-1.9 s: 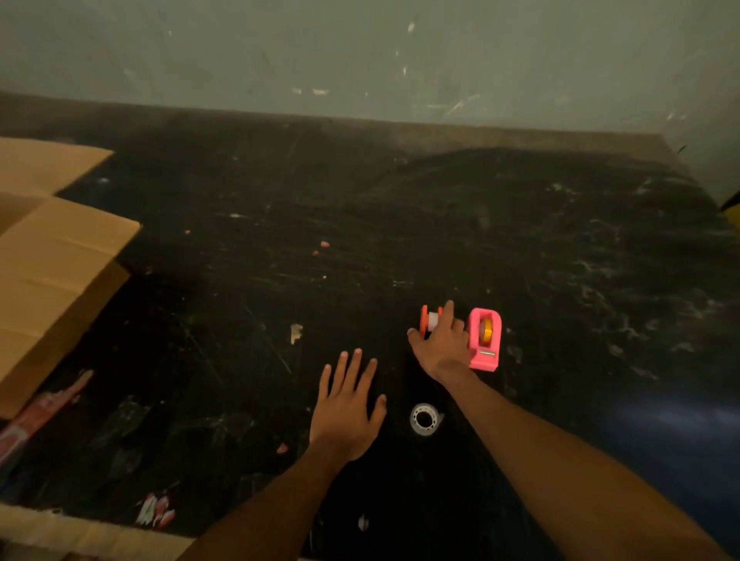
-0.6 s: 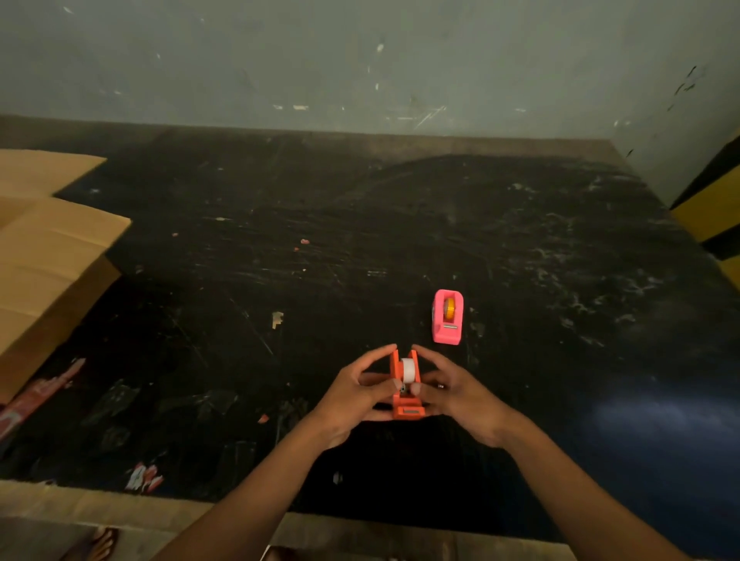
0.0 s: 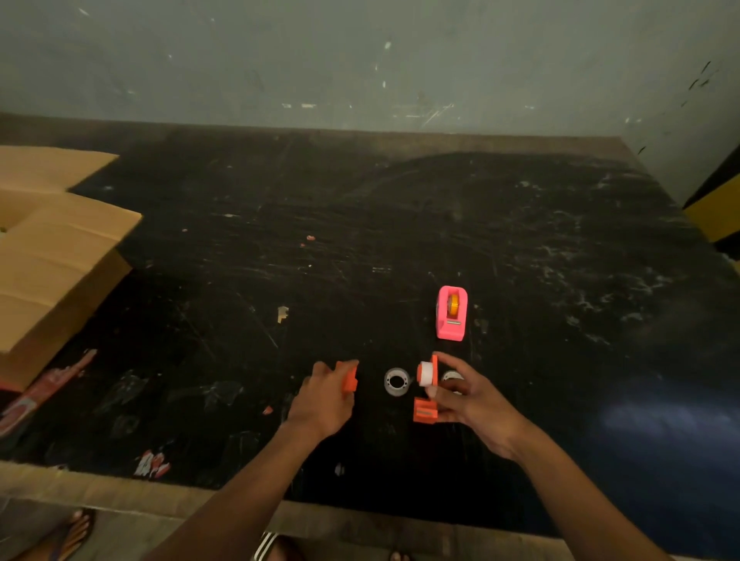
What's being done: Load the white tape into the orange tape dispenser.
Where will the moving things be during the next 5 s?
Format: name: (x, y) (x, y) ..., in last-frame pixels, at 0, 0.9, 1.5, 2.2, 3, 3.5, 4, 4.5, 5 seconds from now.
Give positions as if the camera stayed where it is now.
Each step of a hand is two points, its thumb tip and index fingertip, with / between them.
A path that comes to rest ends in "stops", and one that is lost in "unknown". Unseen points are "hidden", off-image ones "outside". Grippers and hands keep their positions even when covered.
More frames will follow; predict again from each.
orange tape dispenser body: (429, 393) (432, 395) (440, 393) (431, 400) (430, 400) (427, 397) (425, 404) (428, 415) (425, 428)
orange dispenser side panel: (348, 379) (340, 378) (340, 378) (340, 378) (339, 381) (339, 382) (401, 401) (404, 414) (414, 428)
thin white tape roll: (425, 374) (373, 397) hidden hidden (371, 407) stops
white tape roll: (397, 382) (397, 382) (398, 381) (412, 388) (426, 382) (425, 380) (423, 384) (424, 395) (423, 406)
left hand: (352, 395)/(356, 356) (379, 402)/(381, 377) (404, 394)/(396, 359) (417, 393)/(417, 347) (390, 363)/(394, 348) (344, 382)/(344, 347) (405, 398)/(406, 361) (407, 408)/(407, 372) (416, 422)/(412, 386)
right hand: (429, 390)/(428, 354) (432, 397)/(431, 355) (441, 394)/(444, 353) (431, 401)/(427, 354) (433, 404)/(430, 359) (430, 404)/(429, 359) (427, 406)/(425, 364) (430, 416)/(426, 375) (429, 428)/(424, 385)

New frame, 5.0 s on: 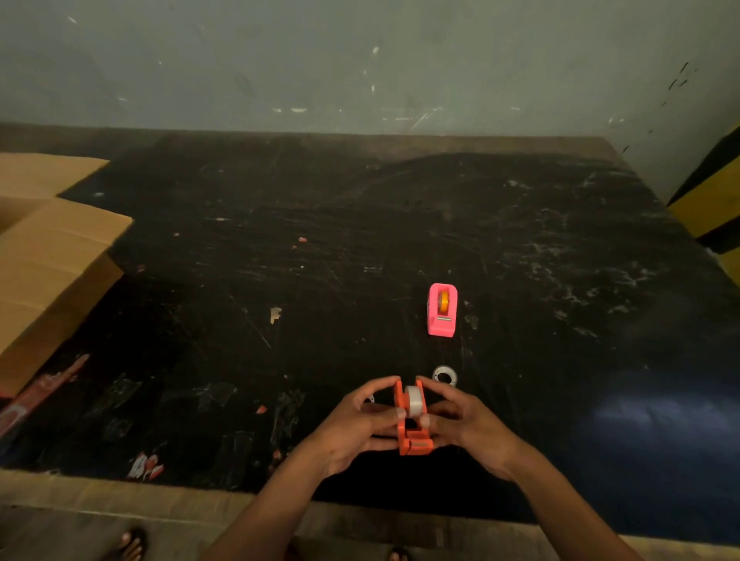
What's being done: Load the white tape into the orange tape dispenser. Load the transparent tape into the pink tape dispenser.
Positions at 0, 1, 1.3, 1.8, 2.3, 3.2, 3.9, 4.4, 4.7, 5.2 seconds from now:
orange tape dispenser body: (416, 421) (425, 418) (424, 419) (420, 417) (417, 417) (428, 416) (428, 414) (426, 414) (416, 414) (399, 306)
orange dispenser side panel: (401, 416) (420, 425) (419, 425) (416, 424) (411, 424) (427, 425) (427, 423) (422, 422) (410, 423) (391, 304)
white tape roll: (414, 400) (417, 409) (416, 409) (414, 408) (413, 408) (417, 412) (417, 409) (416, 409) (410, 409) (402, 291)
left hand: (407, 415)/(403, 381) (403, 426)/(397, 384) (407, 423)/(413, 383) (408, 420)/(413, 391) (406, 418)/(413, 389) (406, 420)/(412, 386) (407, 421)/(412, 386) (393, 426)/(406, 378) (333, 383)/(327, 347) (334, 387)/(327, 357)
right hand: (420, 421)/(415, 379) (441, 438)/(426, 376) (435, 409)/(434, 372) (429, 411)/(418, 396) (419, 406)/(419, 390) (474, 419)/(450, 409) (473, 442)/(458, 411) (434, 428)/(438, 373) (416, 429)/(403, 386) (382, 298)/(408, 284)

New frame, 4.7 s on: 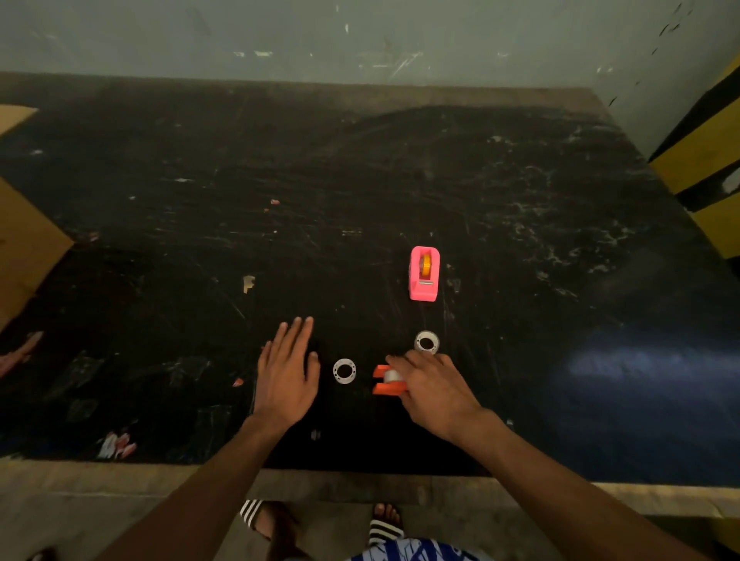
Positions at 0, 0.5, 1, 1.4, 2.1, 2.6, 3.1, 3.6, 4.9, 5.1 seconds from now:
orange tape dispenser body: (398, 381) (379, 271) stops
orange dispenser side panel: (392, 390) (372, 270) stops
pink tape dispenser: (424, 273) (424, 273) (424, 273) (422, 270) (396, 403) (393, 406) (397, 401) stops
white tape roll: (392, 376) (382, 256) (378, 262) stops
transparent tape roll: (427, 342) (427, 342) (427, 342) (427, 342) (427, 342) (427, 342) (427, 342) (427, 342) (426, 343) (408, 331)
yellow tape roll: (425, 266) (425, 266) (427, 264) (428, 263) (393, 398) (393, 399) (410, 364) (416, 357) hidden hidden
small clear plastic spindle: hidden hidden hidden hidden hidden hidden (409, 366) (404, 362) (376, 352) (375, 343)
left hand: (313, 353)/(305, 316) (314, 356)/(305, 327) (315, 356)/(305, 327) (315, 355)/(306, 326) (313, 356)/(304, 327) (382, 415)/(390, 369) (384, 407)/(387, 364) (406, 376)/(410, 352) (377, 359)/(375, 339) (373, 350)/(369, 329)
right hand: (398, 395)/(385, 353) (362, 264)/(388, 248) (392, 228)/(417, 212) (408, 279)/(443, 254) (403, 426)/(387, 370) (393, 413)/(386, 382) (412, 367)/(409, 354) (417, 357)/(405, 358) (418, 352)/(416, 324) (410, 337)/(405, 312)

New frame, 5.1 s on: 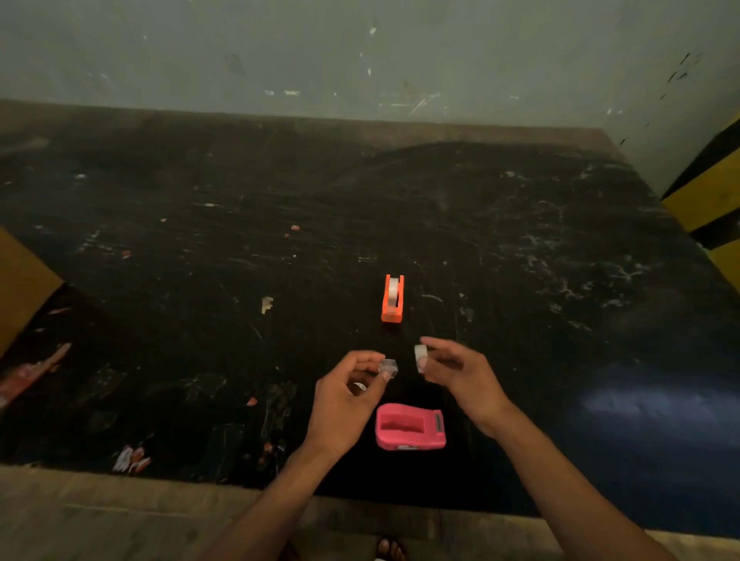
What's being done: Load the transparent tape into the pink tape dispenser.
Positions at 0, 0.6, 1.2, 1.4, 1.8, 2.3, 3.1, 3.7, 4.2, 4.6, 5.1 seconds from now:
pink tape dispenser: (410, 427) (410, 427) (410, 427) (410, 427) (410, 427) (410, 427) (410, 429) (415, 426) (413, 426) (412, 425) (428, 338)
transparent tape roll: (421, 357) (410, 366) (416, 367) (414, 372) (408, 386) (404, 419) (407, 420) (411, 420) (411, 420) (407, 420) (432, 329)
small clear plastic spindle: (388, 368) (404, 366) (412, 368) (414, 373) (407, 390) (405, 425) hidden hidden hidden hidden hidden
left hand: (387, 375)/(384, 354) (400, 373)/(404, 351) (412, 377)/(410, 352) (410, 379)/(412, 350) (406, 393)/(403, 372) (400, 427)/(403, 408) (402, 428)/(403, 415) (401, 427)/(407, 414) (400, 427)/(407, 415) (392, 413)/(401, 377) (336, 370)/(329, 345)
right hand: (423, 363)/(419, 339) (417, 368)/(406, 344) (416, 365)/(409, 350) (417, 371)/(407, 358) (412, 390)/(405, 369) (421, 429)/(410, 415) (423, 425)/(415, 419) (466, 413)/(459, 419) (452, 450)/(444, 421) (437, 428)/(438, 376) (416, 346)/(433, 321)

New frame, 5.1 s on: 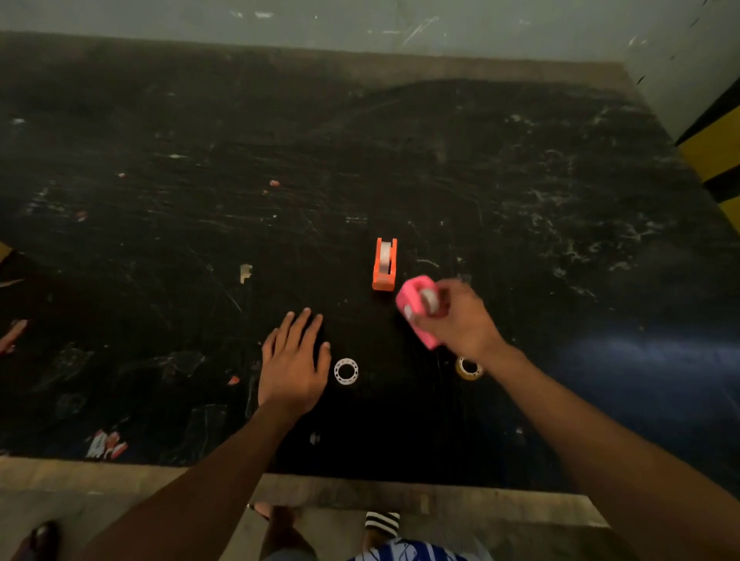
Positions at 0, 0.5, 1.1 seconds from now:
pink tape dispenser: (424, 311) (431, 266) (431, 267)
transparent tape roll: (429, 301) (434, 257) (432, 258)
left hand: (324, 345)/(317, 317) (324, 345)/(317, 319) (343, 381)/(351, 350)
right hand: (411, 319)/(429, 291) (411, 267)/(453, 254) (451, 386)/(444, 353)

